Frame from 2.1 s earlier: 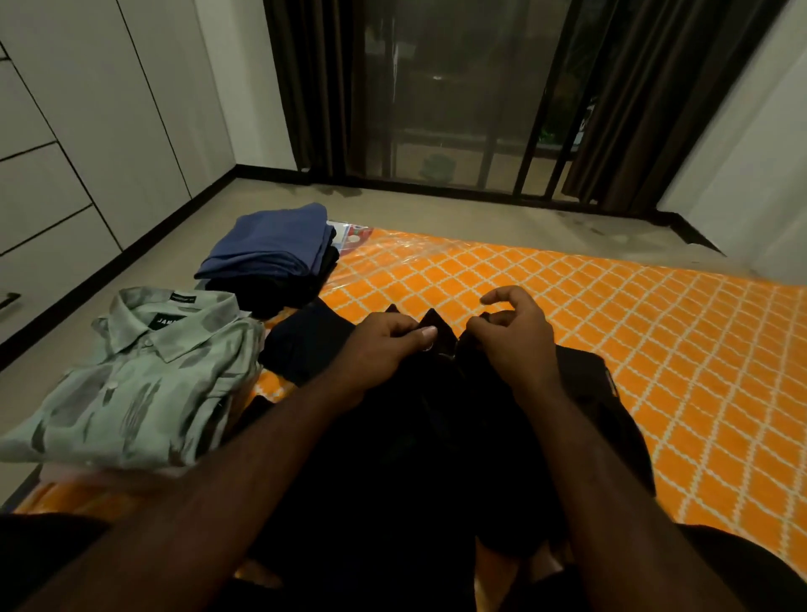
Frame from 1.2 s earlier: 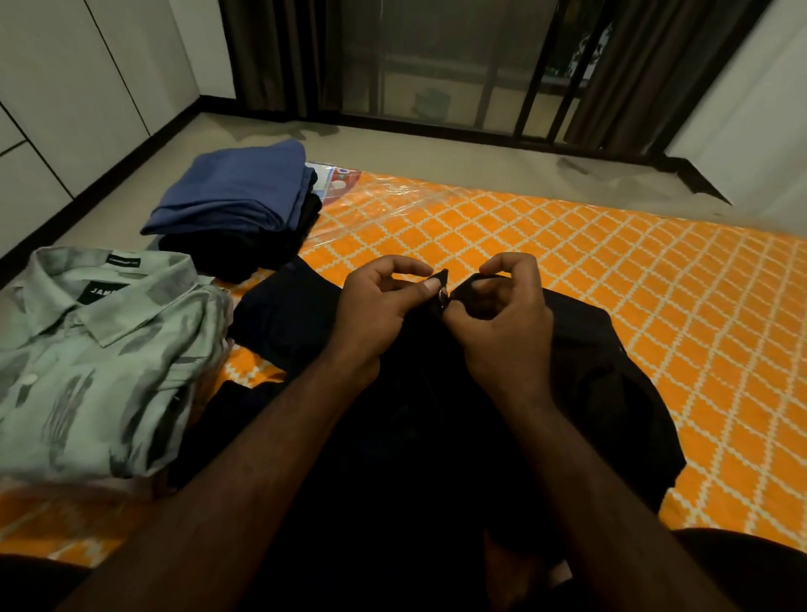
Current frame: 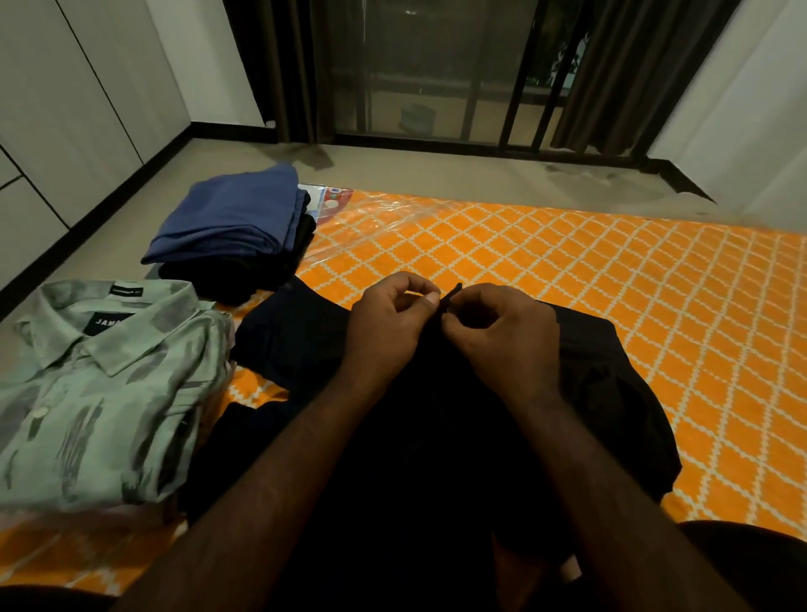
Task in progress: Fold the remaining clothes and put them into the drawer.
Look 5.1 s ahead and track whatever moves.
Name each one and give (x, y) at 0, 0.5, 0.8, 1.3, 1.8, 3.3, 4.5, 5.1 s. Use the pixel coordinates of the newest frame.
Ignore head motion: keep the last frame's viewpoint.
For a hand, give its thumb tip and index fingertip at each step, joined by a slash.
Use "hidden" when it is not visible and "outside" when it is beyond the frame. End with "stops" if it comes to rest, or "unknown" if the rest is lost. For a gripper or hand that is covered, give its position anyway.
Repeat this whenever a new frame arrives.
dark navy trousers: (435, 423) (450, 427) (456, 426) (451, 442) (451, 438) (444, 434) (464, 392) (499, 426)
left hand: (432, 293)/(437, 294) (470, 337)/(456, 321) (445, 323)/(444, 315) (449, 317)/(448, 312) (459, 319)/(462, 314) (412, 303)/(412, 275) (394, 195)/(379, 202) (508, 229)/(493, 237)
right hand: (446, 310)/(450, 298) (463, 304)/(461, 310) (471, 300)/(455, 308) (469, 314)/(457, 306) (473, 310)/(476, 300) (533, 344)/(555, 347) (603, 262)/(625, 262) (539, 247)/(522, 256)

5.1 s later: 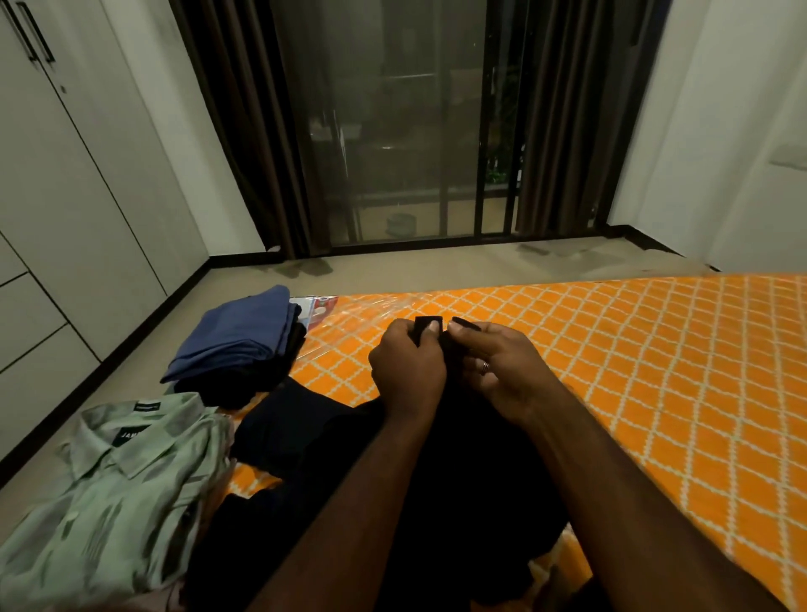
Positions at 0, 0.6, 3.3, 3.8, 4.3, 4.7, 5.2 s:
dark navy trousers: (448, 480) (439, 461) hidden hidden (344, 238) (338, 245) (350, 230)
right hand: (450, 328)/(446, 336) (484, 340)/(484, 321) unknown

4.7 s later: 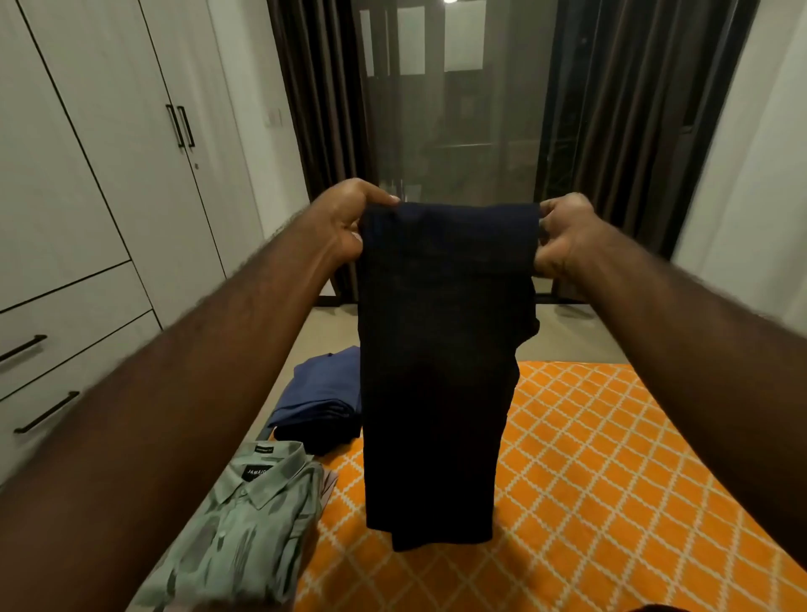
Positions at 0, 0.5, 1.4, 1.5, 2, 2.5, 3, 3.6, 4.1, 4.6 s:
dark navy trousers: (441, 366) (450, 355) (457, 333) (462, 325) (455, 308) (443, 486) (446, 487) (443, 474) (450, 472) (444, 490)
left hand: (397, 210)/(392, 198) (434, 223)/(423, 201) (420, 195)/(398, 179) (421, 197)/(400, 187) (412, 312)/(406, 298) (395, 570)/(407, 513) (373, 542)/(401, 493) (398, 538)/(402, 492) (407, 486)/(402, 491) (399, 495)/(383, 491)
right hand: (549, 209)/(515, 225) (503, 213)/(506, 238) (498, 195)/(506, 171) (488, 194)/(495, 173) (506, 332)/(504, 326) (504, 596)/(493, 581) (524, 552)/(473, 510) (509, 539)/(483, 508) (508, 479)/(513, 501) (498, 510)/(520, 518)

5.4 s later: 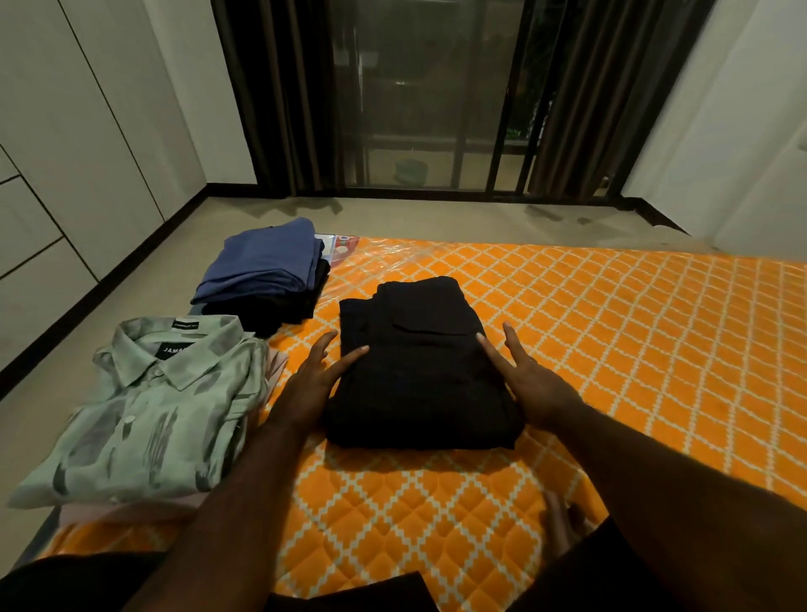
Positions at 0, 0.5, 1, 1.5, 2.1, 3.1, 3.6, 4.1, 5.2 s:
dark navy trousers: (420, 368) (427, 340) (422, 333) (421, 360) (420, 379) (416, 370) (417, 356) (431, 337) (431, 337)
left hand: (368, 384)/(360, 340) (371, 374)/(347, 356) (357, 315)/(342, 362) (351, 338)/(329, 359) (411, 338)/(397, 317) (415, 336)/(398, 316) (418, 357)/(402, 326) (375, 413)/(351, 361) (111, 472)/(66, 391)
right hand: (507, 394)/(483, 333) (481, 369)/(483, 342) (497, 327)/(505, 317) (493, 322)/(505, 290) (425, 343)/(425, 320) (425, 340)/(428, 317) (421, 363)/(421, 334) (399, 394)/(398, 351) (182, 445)/(205, 362)

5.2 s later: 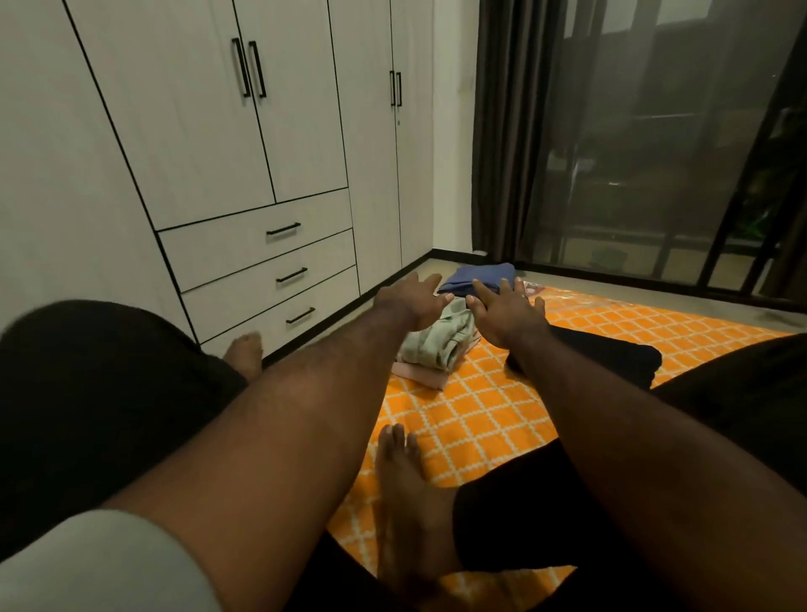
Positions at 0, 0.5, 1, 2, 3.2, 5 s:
white drawer with black handle: (275, 235) (275, 235) (275, 235) (275, 235) (275, 235) (291, 213)
left hand: (451, 294)/(436, 273) (402, 278)/(396, 265) (374, 284)/(369, 278) (252, 178)/(247, 182) (276, 180)/(267, 186) (279, 210)/(277, 210)
right hand: (470, 297)/(477, 279) (410, 279)/(418, 263) (377, 276)/(386, 270) (261, 175)/(275, 178) (277, 176)/(282, 179) (287, 231)/(285, 230)

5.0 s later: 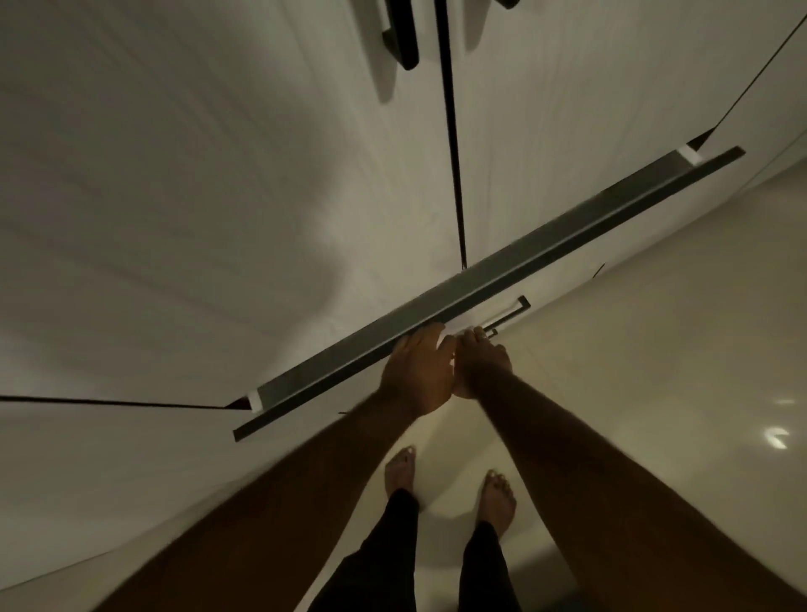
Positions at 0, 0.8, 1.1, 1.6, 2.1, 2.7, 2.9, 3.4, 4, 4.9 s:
white drawer with black handle: (492, 288) (496, 345) (484, 361) (467, 405) (471, 428) (480, 457) (471, 464) stops
left hand: (451, 368)/(452, 338) (329, 538)/(332, 491) (310, 577)/(327, 500) outside/(349, 552) outside outside outside outside outside outside
right hand: (461, 388)/(464, 341) (399, 545)/(395, 469) (381, 585)/(371, 501) outside/(364, 555) outside outside outside outside outside outside

